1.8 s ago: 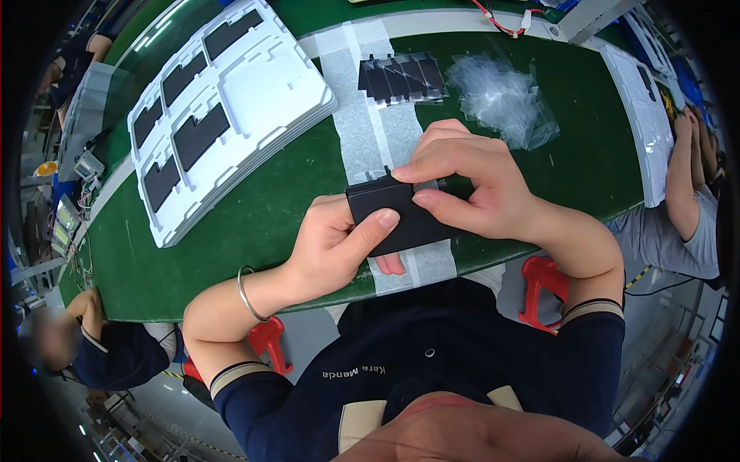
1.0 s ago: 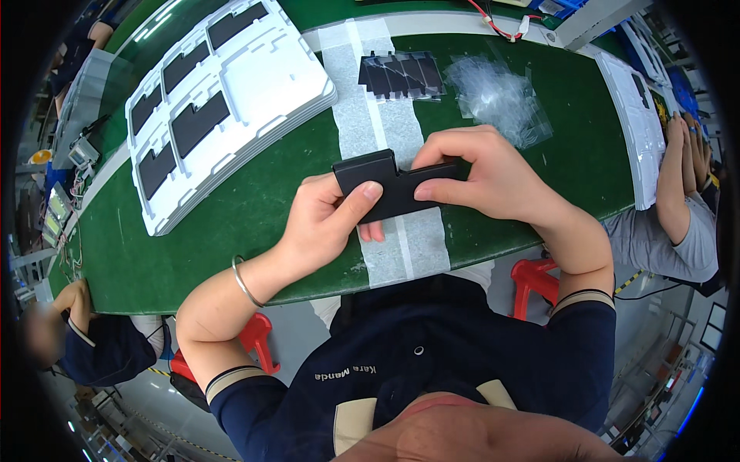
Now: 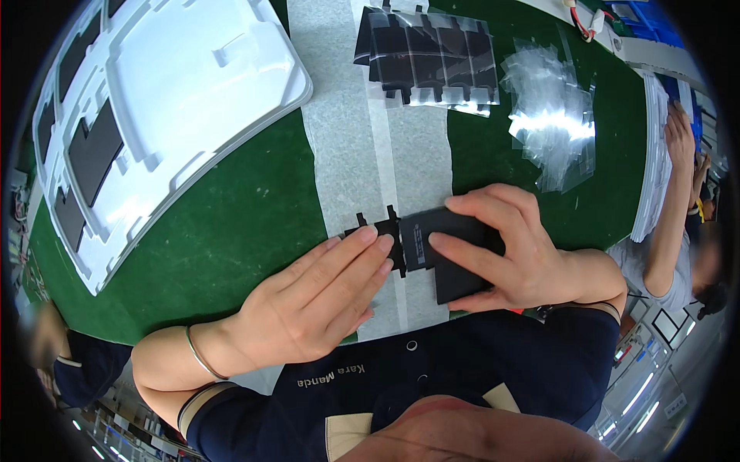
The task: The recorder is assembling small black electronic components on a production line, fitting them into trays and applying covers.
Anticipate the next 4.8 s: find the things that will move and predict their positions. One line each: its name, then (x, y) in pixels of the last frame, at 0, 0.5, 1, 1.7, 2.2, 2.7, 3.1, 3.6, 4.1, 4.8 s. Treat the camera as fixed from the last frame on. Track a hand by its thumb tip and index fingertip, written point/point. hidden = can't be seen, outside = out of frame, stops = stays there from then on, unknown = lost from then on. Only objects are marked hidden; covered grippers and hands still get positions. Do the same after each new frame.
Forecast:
black L-shaped battery: (453, 246) (450, 249) (451, 249) (453, 249) (454, 247) (466, 288) (403, 350) (414, 332) (425, 338) (428, 342)
black tabbed adhesive cover: (395, 241) (396, 242) (399, 241) (400, 241) (401, 241) (422, 271) (425, 330) (441, 320) (453, 339) (461, 350)
black tabbed adhesive cover: (364, 229) (365, 230) (367, 230) (368, 227) (369, 225) (401, 272) (426, 328) (481, 226) (485, 235) (485, 235)
clear plastic backing film: hidden hidden hidden hidden hidden hidden hidden (475, 230) (493, 259) (493, 259)
right hand: (469, 298)/(441, 239) (464, 302)/(437, 239) (455, 307)/(443, 241) (470, 304)/(443, 241) (461, 309)/(443, 253) (474, 281)/(489, 263) (443, 343)/(469, 313) (498, 225)/(514, 231) (441, 337)/(454, 316) (443, 337)/(452, 331)

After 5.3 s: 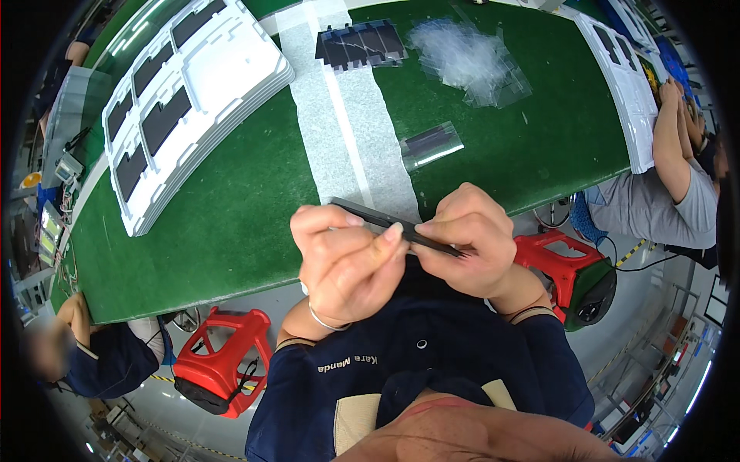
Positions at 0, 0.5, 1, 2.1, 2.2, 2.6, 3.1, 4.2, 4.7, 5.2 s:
black L-shaped battery: (399, 228) (396, 202) (406, 212) (386, 225) (380, 224) (386, 236) (374, 231) (335, 237) stops
black tabbed adhesive cover: (434, 243) (429, 210) (428, 218) (399, 200) (386, 197) (404, 202) (389, 199) (360, 204) stops
left hand: (400, 239)/(404, 234) (411, 227)/(379, 189) (401, 221)/(386, 197) (364, 239)/(324, 177) (357, 241)/(320, 181) (373, 247)/(338, 215) (343, 234)/(265, 175) (306, 247)/(310, 223) (309, 245)/(314, 218) (313, 246)/(316, 220)
right hand: (406, 240)/(420, 227) (409, 217)/(416, 198) (411, 224)/(417, 204) (409, 223)/(412, 190) (416, 215)/(416, 185) (393, 226)/(412, 178) (391, 218)/(386, 199) (406, 210)/(391, 186) (374, 211)/(379, 195) (373, 207)/(383, 203)

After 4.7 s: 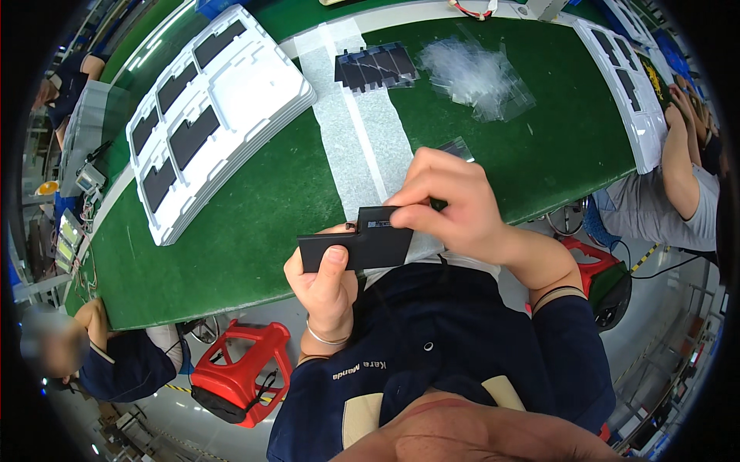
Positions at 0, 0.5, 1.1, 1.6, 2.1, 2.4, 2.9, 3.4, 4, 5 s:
black L-shaped battery: (363, 244) (362, 245) (365, 275) (243, 91) (244, 83) stops
black L-shaped battery: (194, 136) (194, 136) (194, 136) (194, 136) (194, 136) (194, 136) (194, 136) (194, 136) (189, 133) (363, 176)
black tabbed adhesive cover: (453, 149) (453, 149) (453, 149) (433, 238) (395, 173) (384, 160) (390, 158) (379, 181) (379, 181) hidden
clear plastic backing film: (462, 152) (462, 152) (462, 152) (433, 165) (403, 179) (388, 152) (418, 124) hidden hidden hidden
left hand: (335, 252)/(339, 228) (338, 253)/(341, 230) (332, 279)/(343, 258) (232, 107)/(233, 91) (346, 148)/(353, 121) (363, 157)/(367, 157) (364, 168)/(370, 168) (302, 143)/(299, 123) (185, 149)/(164, 125) (339, 173)/(361, 179)
right hand: (394, 220)/(398, 206) (393, 217)/(401, 214) (423, 286)/(423, 247) (452, 252)/(445, 237) (421, 182)/(414, 183) (410, 156)/(402, 149) (441, 106)/(446, 109) (464, 60)/(480, 48) (450, 73)/(455, 63) (388, 175)/(348, 134)

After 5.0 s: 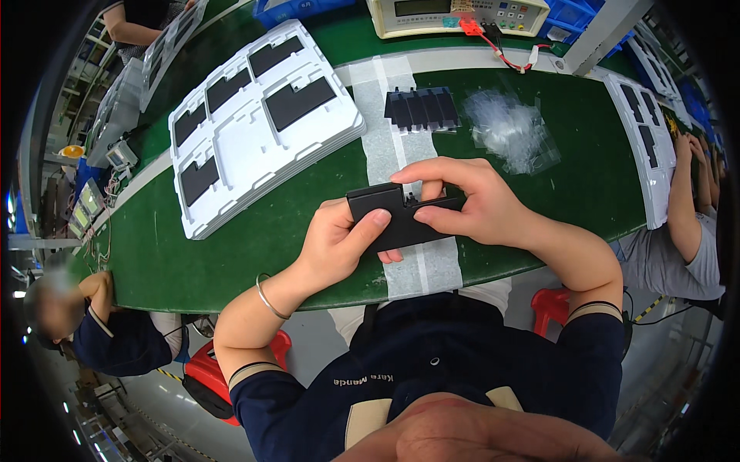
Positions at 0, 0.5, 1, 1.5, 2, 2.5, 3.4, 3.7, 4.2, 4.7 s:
black L-shaped battery: (404, 217) (407, 230) (415, 223) (407, 217) (409, 218) (396, 229) (405, 240) stops
small blue parts bin: hidden hidden hidden hidden (638, 55) (679, 162) (202, 19) (196, 32) (200, 31) (202, 23)
left hand: (382, 211)/(399, 217) (383, 215)/(399, 220) (369, 204)/(383, 220) (367, 208)/(381, 224) (386, 208)/(401, 226) (387, 201)/(400, 216) (414, 225)/(423, 235) (414, 227)/(427, 234) (415, 229)/(427, 236) (409, 230)/(419, 237)
right hand: (424, 218)/(396, 178) (422, 224)/(394, 188) (496, 115)/(495, 73) (617, 42)/(611, 20) (656, 81)/(653, 74) (700, 231)/(703, 221) (233, 17)/(222, 20) (228, 27)/(219, 26) (226, 30)/(219, 30) (230, 23)/(222, 25)

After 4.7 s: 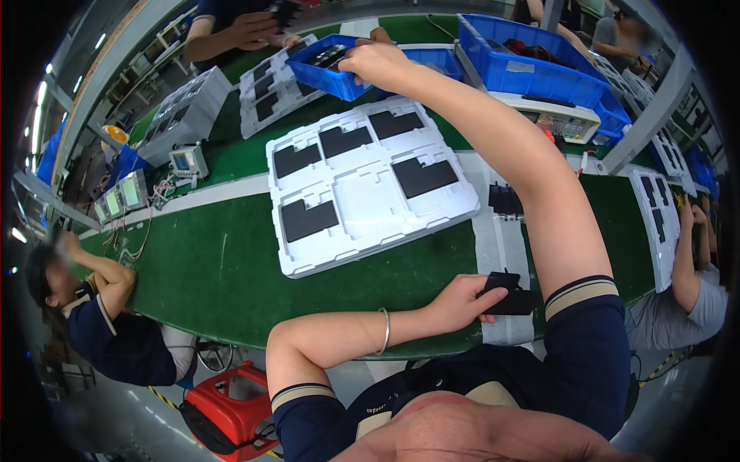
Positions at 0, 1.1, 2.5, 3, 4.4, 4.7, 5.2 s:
black L-shaped battery: (509, 298) (465, 301) (479, 307) (496, 282) (509, 290) (502, 273) (541, 257)
small blue parts bin: (333, 66) (670, 168) hidden hidden hidden hidden hidden
left hand: (504, 291)/(505, 299) (453, 295)/(452, 304) (472, 310)/(469, 313) (486, 278)/(487, 285) (504, 282)/(508, 288) (492, 266)/(498, 276) (483, 325)/(499, 292)
right hand: (358, 77)/(351, 76) (670, 198)/(671, 191) (629, 127)/(627, 118) (627, 184)/(623, 163) (516, 283)/(514, 261) (521, 282)/(517, 246) (556, 278)/(553, 269)

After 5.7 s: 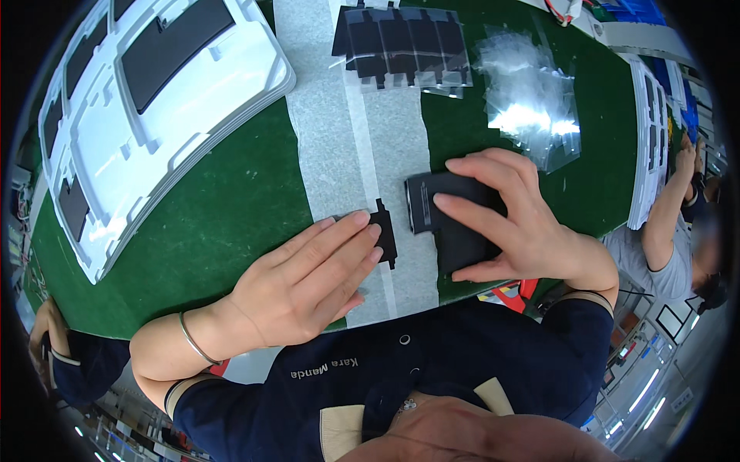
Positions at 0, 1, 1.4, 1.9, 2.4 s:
black L-shaped battery: (458, 213) (437, 243) (437, 244) (439, 239) (444, 281)
black tabbed adhesive cover: (383, 233) (384, 238) (386, 239) (389, 235) (397, 268)
left hand: (347, 294)/(366, 250) (351, 297)/(367, 255) (352, 296)/(365, 255) (347, 295)/(367, 252) (366, 341)/(325, 380)
right hand: (472, 270)/(445, 200) (454, 295)/(424, 230) (451, 302)/(427, 230) (462, 298)/(424, 236) (445, 276)/(439, 250)

